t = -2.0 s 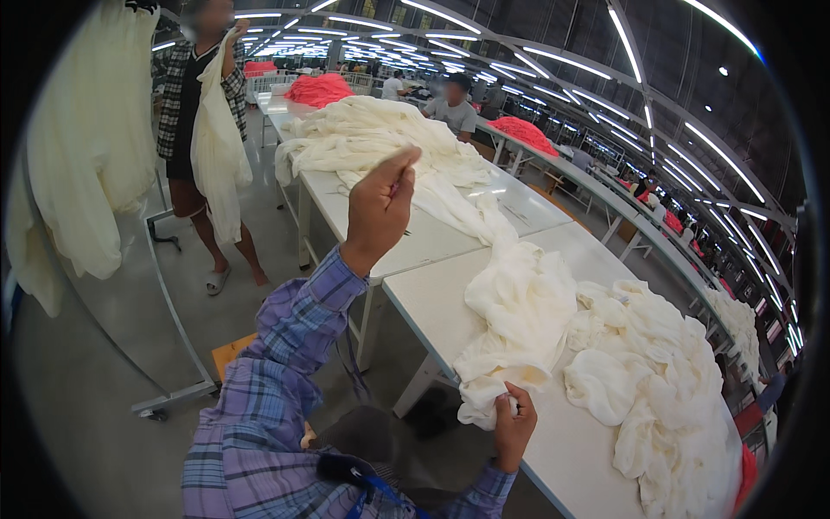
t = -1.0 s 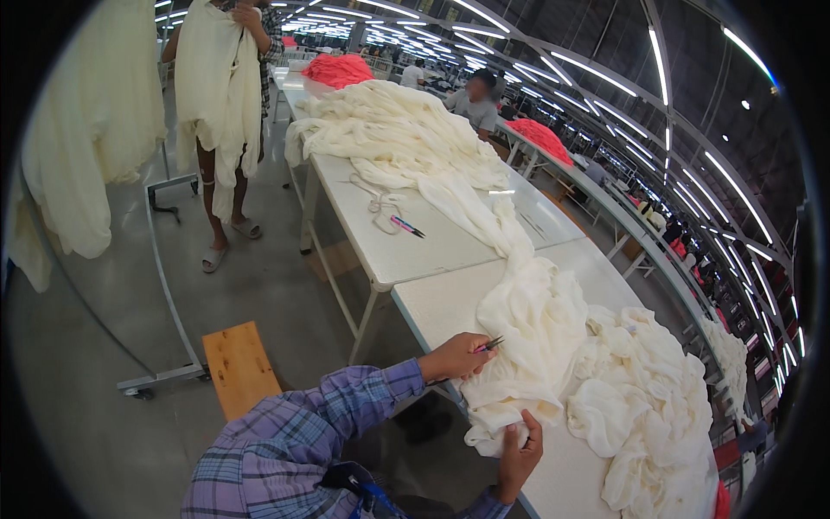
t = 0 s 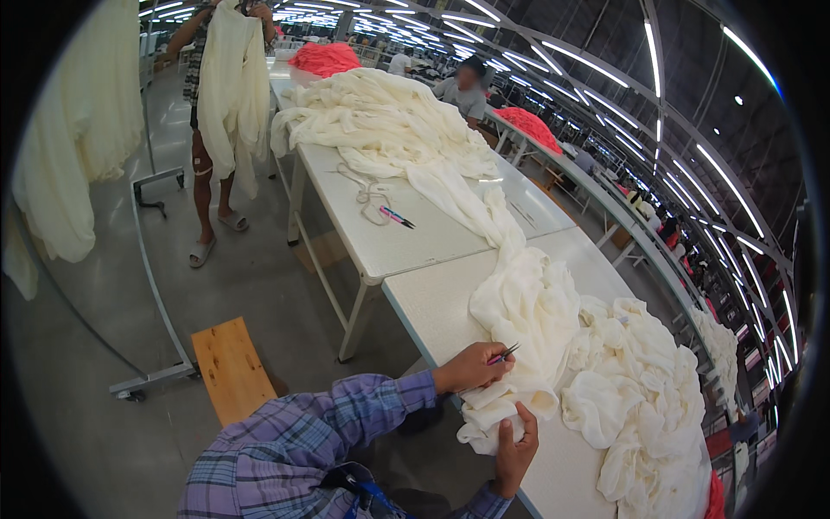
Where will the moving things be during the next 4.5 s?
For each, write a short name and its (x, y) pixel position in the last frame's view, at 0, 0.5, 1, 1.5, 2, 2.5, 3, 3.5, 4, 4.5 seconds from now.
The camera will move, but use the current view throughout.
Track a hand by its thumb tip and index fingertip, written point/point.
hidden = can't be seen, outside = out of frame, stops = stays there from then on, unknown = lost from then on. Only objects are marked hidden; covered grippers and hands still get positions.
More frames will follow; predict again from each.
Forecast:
cream fabric garment: (525, 324) (525, 325) (527, 324) (526, 324) (526, 326) (522, 326) (524, 356) (529, 362) (528, 355) (523, 355)
thread snips with purple strap: (502, 356) (502, 358) (504, 372) (503, 370) (504, 363) (504, 367) (491, 353) (487, 358) (493, 394) (461, 344)
left hand: (512, 366)/(510, 367) (510, 367)/(508, 370) (514, 384)/(509, 376) (511, 376)/(508, 374) (515, 382)/(513, 370) (510, 379)/(508, 374) (504, 360)/(501, 365) (503, 375)/(499, 370) (493, 414)/(490, 392) (478, 365)/(475, 357)
right hand: (504, 420)/(518, 405) (504, 421)/(516, 407) (503, 421)/(515, 407) (515, 425)/(538, 409) (519, 424)/(552, 409) (524, 431)/(559, 415) (557, 441)/(561, 433) (555, 449)/(557, 439) (554, 447)/(558, 438) (497, 450)/(521, 433)

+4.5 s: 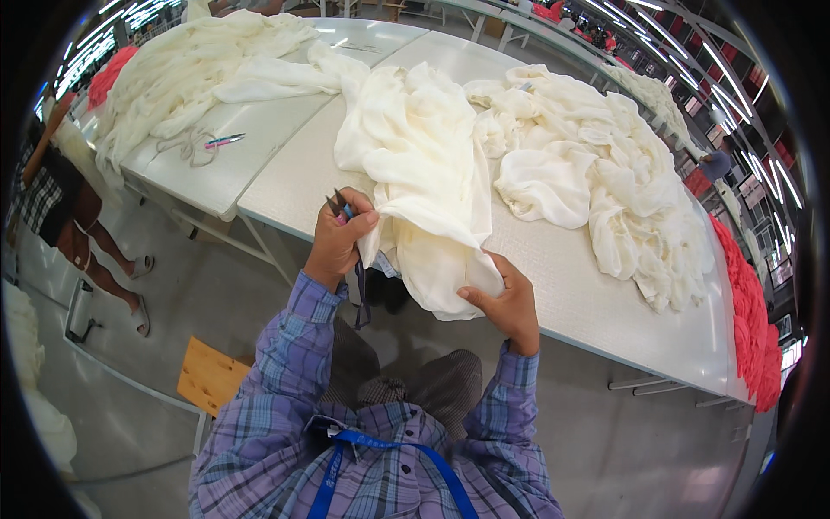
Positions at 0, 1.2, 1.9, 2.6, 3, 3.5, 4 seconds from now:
cream fabric garment: (418, 175) (429, 230) (461, 290) (582, 430) (465, 188) (481, 175) (480, 182)
thread snips with purple strap: (341, 209) (351, 284) (343, 153) (304, 296) (303, 167) (324, 175) (314, 181)
left hand: (374, 217)/(365, 210) (374, 286)/(400, 286) (355, 155)/(362, 161) (318, 314)/(337, 323) (316, 155)/(330, 154) (339, 172)/(347, 173) (330, 170)/(337, 169)
right hand: (461, 291)/(477, 256) (486, 357)/(476, 332) (534, 385)/(535, 365) (688, 306)/(691, 279) (550, 181)/(564, 157) (521, 281)/(530, 263) (554, 271)/(553, 267)

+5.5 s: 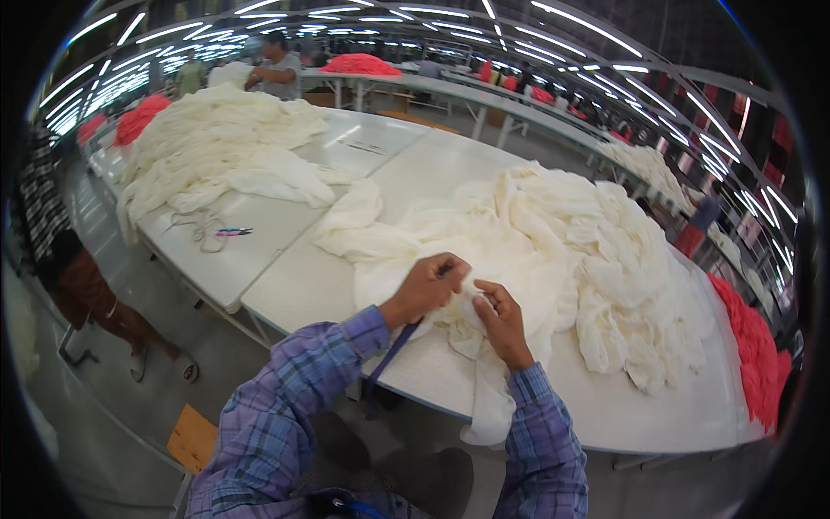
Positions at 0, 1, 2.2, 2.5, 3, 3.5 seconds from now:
cream fabric garment: (460, 253) (470, 267) (466, 268) (467, 260) (465, 260) (479, 261)
thread snips with purple strap: (444, 270) (432, 301) (426, 294) (428, 291) (431, 300) (419, 280)
left hand: (461, 270)/(461, 276) (455, 318)/(460, 305) (452, 307)/(452, 303) (453, 303)/(449, 304) (454, 311)/(458, 302) (442, 282)/(438, 288)
right hand: (472, 299)/(471, 283) (470, 308)/(465, 289) (463, 310)/(459, 290) (459, 314)/(453, 305) (460, 309)/(456, 306) (464, 307)/(468, 294)

